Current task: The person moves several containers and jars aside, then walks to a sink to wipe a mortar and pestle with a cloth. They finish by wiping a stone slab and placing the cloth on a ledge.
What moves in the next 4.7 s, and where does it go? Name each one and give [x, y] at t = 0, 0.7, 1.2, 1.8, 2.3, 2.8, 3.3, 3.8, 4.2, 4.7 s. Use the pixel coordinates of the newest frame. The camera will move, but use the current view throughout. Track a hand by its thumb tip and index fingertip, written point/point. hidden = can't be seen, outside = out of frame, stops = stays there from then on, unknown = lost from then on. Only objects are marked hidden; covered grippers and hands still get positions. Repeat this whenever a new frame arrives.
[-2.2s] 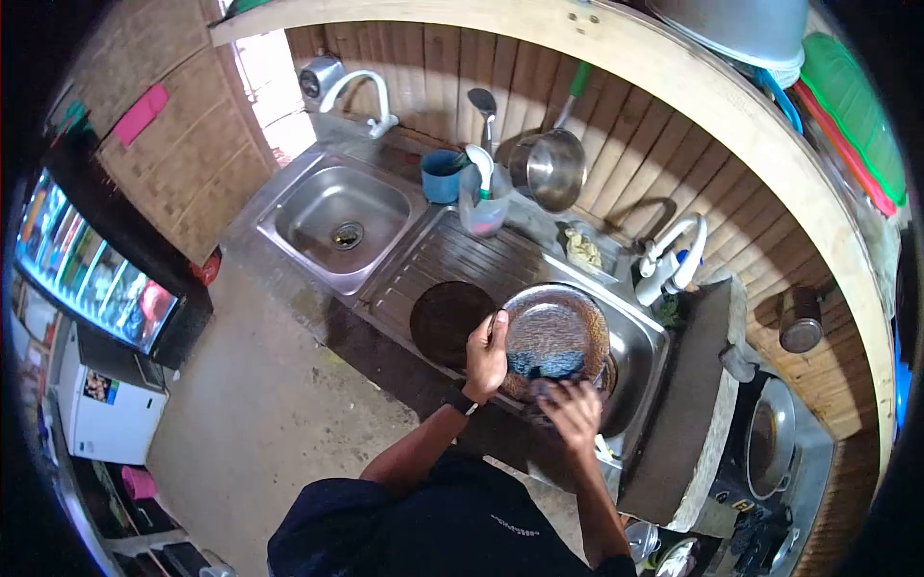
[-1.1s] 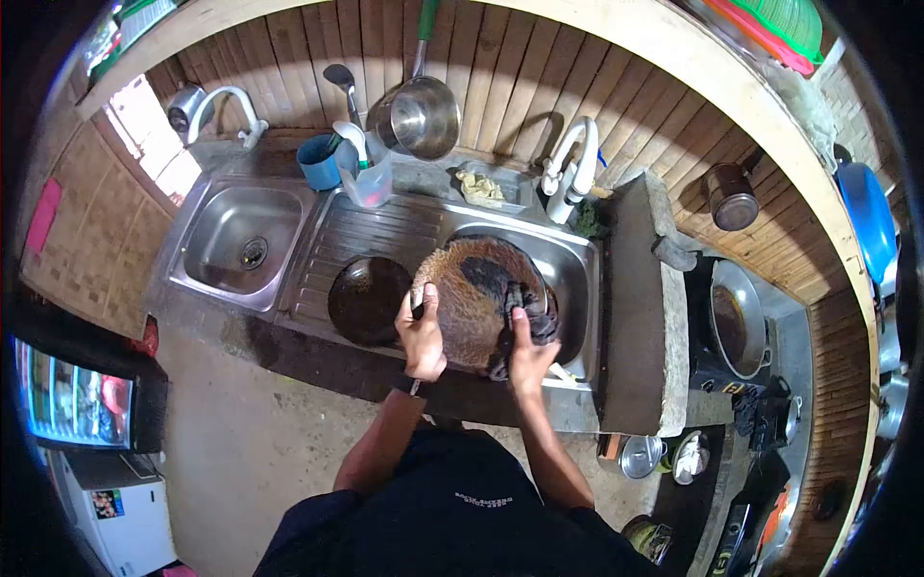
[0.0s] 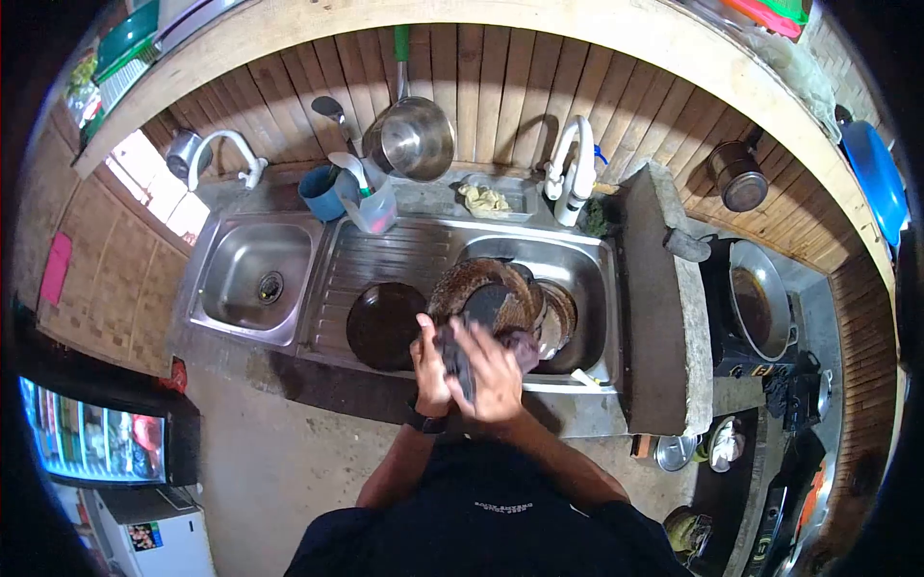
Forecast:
dark cloth: [479, 355] [481, 315] [518, 321] [546, 366] [535, 385] [522, 401] [549, 396] [554, 326] [492, 340] [477, 333]
rusty brown metal plate: [484, 306] [500, 317] [472, 312] [394, 308] [391, 323] stops
tarnished silver metal plate: hidden hidden hidden [498, 295] [498, 295] [498, 295] [507, 298] [482, 272] [508, 319] [514, 327]
left hand: [426, 325]/[452, 332] [423, 328]/[441, 357] [397, 319]/[428, 324] [387, 321]/[381, 325] [412, 363]/[411, 338] [497, 333]/[489, 302] [502, 308]/[506, 274] [475, 271]/[459, 251] [464, 318]/[468, 310] [451, 311]/[474, 320]
right hand: [447, 377]/[460, 332] [480, 336]/[465, 292] [528, 347]/[537, 292] [558, 352]/[552, 338] [540, 390]/[541, 369] [526, 413]/[532, 383] [556, 395]/[559, 380] [565, 324]/[574, 306] [493, 366]/[480, 334] [474, 380]/[464, 338]

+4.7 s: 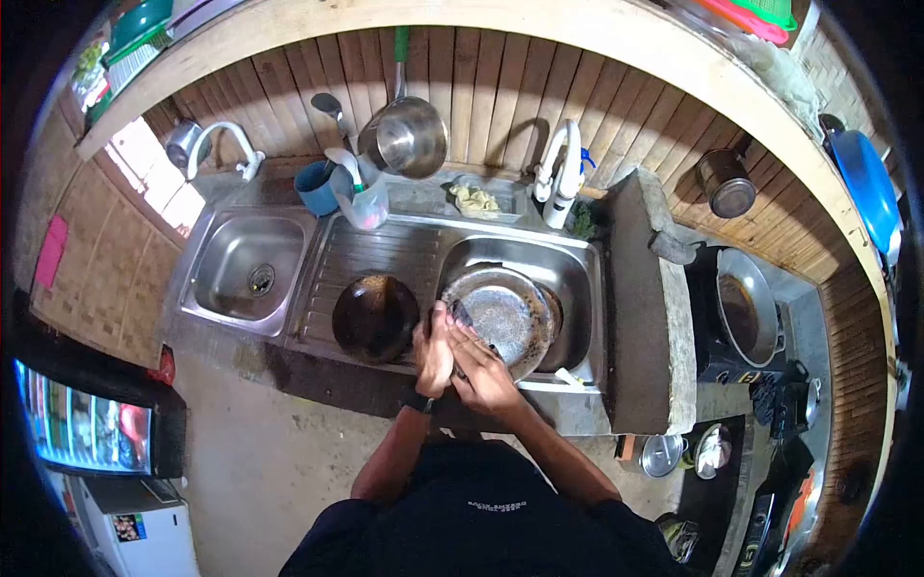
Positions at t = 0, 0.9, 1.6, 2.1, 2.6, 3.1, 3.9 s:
dark cloth: [461, 325] [499, 305] [536, 324] [524, 335] [548, 298] [459, 315] [504, 318]
tarnished silver metal plate: [498, 320] [480, 328] [487, 324] [488, 306] [485, 327] [489, 311] [467, 309]
left hand: [437, 303]/[458, 313] [447, 305]/[447, 320] [456, 305]/[452, 315] [443, 321]/[445, 305] [448, 324]/[458, 319] [437, 312]/[454, 313] [399, 302]/[428, 293]
right hand: [457, 371]/[448, 328] [506, 309]/[511, 277] [550, 326]/[543, 297] [532, 339]/[534, 325] [531, 318]/[567, 283] [459, 352]/[455, 313] [512, 343]/[511, 300]

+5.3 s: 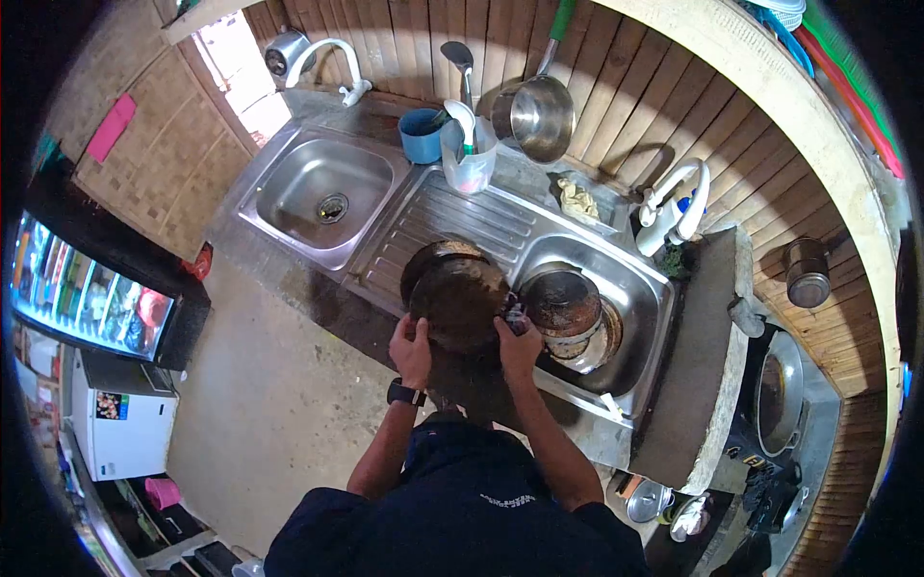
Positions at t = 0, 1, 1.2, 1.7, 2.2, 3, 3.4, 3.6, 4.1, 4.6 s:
dark cloth: [513, 317] [589, 391] [589, 390] [607, 370] [590, 292] [536, 360] [595, 335] [586, 360] [590, 347] [594, 348]
tarnished silver metal plate: [459, 301] [446, 284] stops
rusty brown metal plate: [560, 301] [560, 301] [560, 301] [545, 265] [579, 321] [573, 320] [566, 330] [560, 339] [572, 310] [580, 299]
left hand: [424, 318]/[413, 313] [572, 333]/[581, 287] [571, 331]/[581, 289] [551, 280]/[564, 247] [547, 303]/[554, 302] [530, 298]/[536, 298] [550, 294]/[548, 296] [572, 305]/[565, 304] [526, 307]/[530, 300] [552, 291]/[550, 294]
right hand: [498, 318]/[511, 318] [601, 380]/[605, 376] [602, 380]/[605, 374] [625, 354]/[627, 350] [569, 308]/[604, 276] [528, 369]/[530, 323] [602, 340]/[609, 296] [587, 341]/[572, 286] [604, 335]/[621, 325] [603, 336]/[613, 331]

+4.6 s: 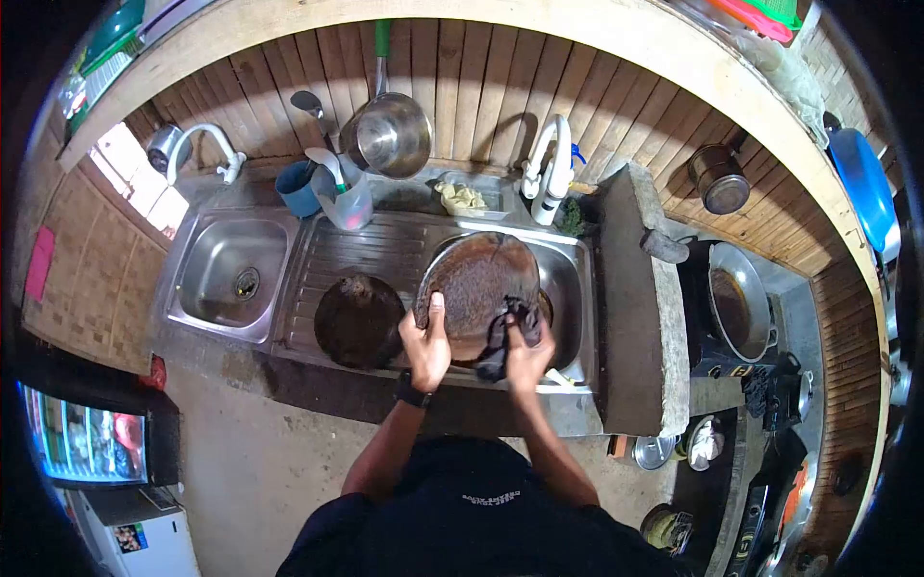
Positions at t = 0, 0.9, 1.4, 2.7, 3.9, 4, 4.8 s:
dark cloth: [508, 335] [510, 355] [491, 321] [441, 348] [419, 353] [444, 355] [499, 340]
rusty brown metal plate: [481, 293] [474, 301] [479, 312] [463, 308] [353, 317] stops
left hand: [436, 298]/[440, 301] [460, 308]/[456, 292] [459, 327]/[469, 349] [393, 324]/[406, 332] [388, 361]/[375, 337] [417, 359]/[409, 336] [472, 299]/[472, 270]
right hand: [511, 320]/[522, 311] [505, 353]/[520, 337] [487, 305]/[500, 273] [459, 354]/[441, 314] [414, 322]/[428, 323] [446, 325]/[456, 326] [516, 312]/[504, 311]

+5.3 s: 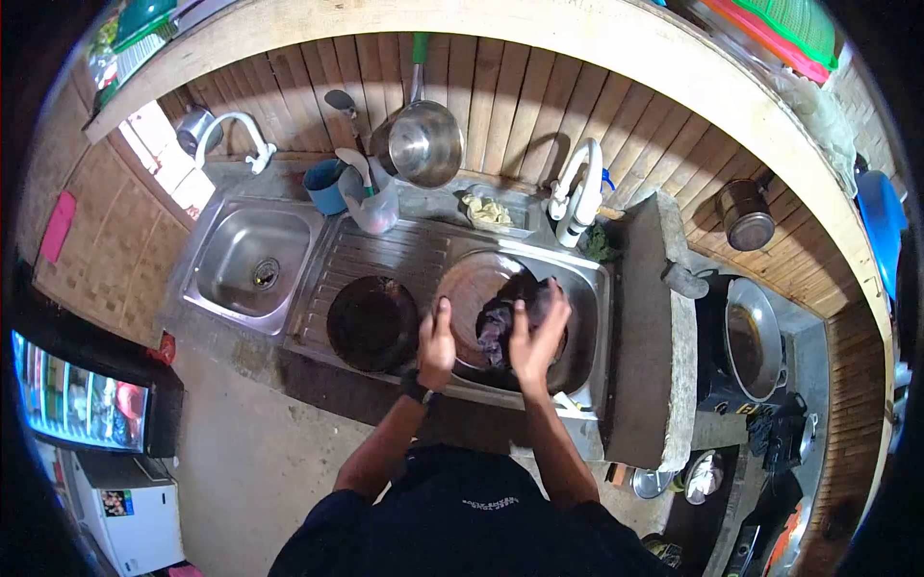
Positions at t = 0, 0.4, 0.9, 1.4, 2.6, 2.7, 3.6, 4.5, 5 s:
dark cloth: [508, 320] [468, 368] [468, 358] [492, 320] [527, 338] [514, 345] [511, 342] [453, 341] [435, 354]
reddish-brown metal plate: [488, 306] [493, 327] [507, 332] [497, 366] [488, 318] [485, 308] [498, 318] [462, 334] [384, 332]
left hand: [443, 302]/[452, 299] [434, 311]/[451, 334] [442, 316]/[458, 339] [470, 327]/[462, 334] [452, 302]/[453, 314] [443, 304]/[451, 306] [475, 323]/[480, 349] [399, 324]/[413, 360] [385, 382]/[391, 359]
right hand: [520, 305]/[548, 283] [480, 382]/[472, 351] [462, 372]/[472, 324] [486, 351]/[460, 315] [531, 327]/[539, 316] [524, 335]/[532, 326] [524, 331]/[536, 305] [459, 341]/[454, 316] [427, 326]/[428, 325]

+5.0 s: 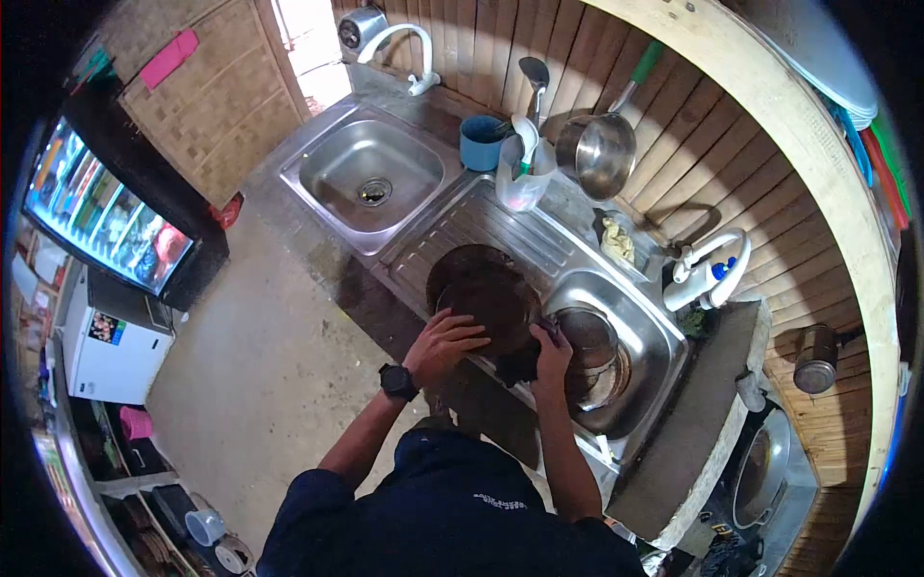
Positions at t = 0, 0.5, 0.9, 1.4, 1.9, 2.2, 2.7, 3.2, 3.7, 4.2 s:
dark cloth: [528, 352] [531, 355] [575, 397] [578, 386] [635, 335] [604, 353] [631, 360] [606, 342] [614, 372] [597, 340]
reddish-brown metal plate: [488, 307] [481, 290] stops
dark worn metal plate: [585, 336] [585, 336] [585, 336] [582, 335] [589, 318] [598, 330] [606, 358] [595, 356] [594, 361] [588, 361]
left hand: [469, 356]/[488, 338] [495, 348]/[500, 324] [581, 373]/[596, 342] [572, 353]/[591, 325] [570, 303]/[567, 297] [548, 307]/[568, 315] [567, 317]/[558, 344] [565, 326]/[567, 334] [566, 324]/[565, 347] [570, 331]/[572, 342]
right hand: [535, 323]/[534, 322] [541, 337]/[545, 341] [600, 378]/[601, 375] [605, 362]/[593, 355] [644, 330]/[663, 322] [568, 353]/[574, 321] [596, 344]/[622, 313] [606, 339]/[641, 312] [608, 350]/[631, 312] [600, 325]/[625, 302]

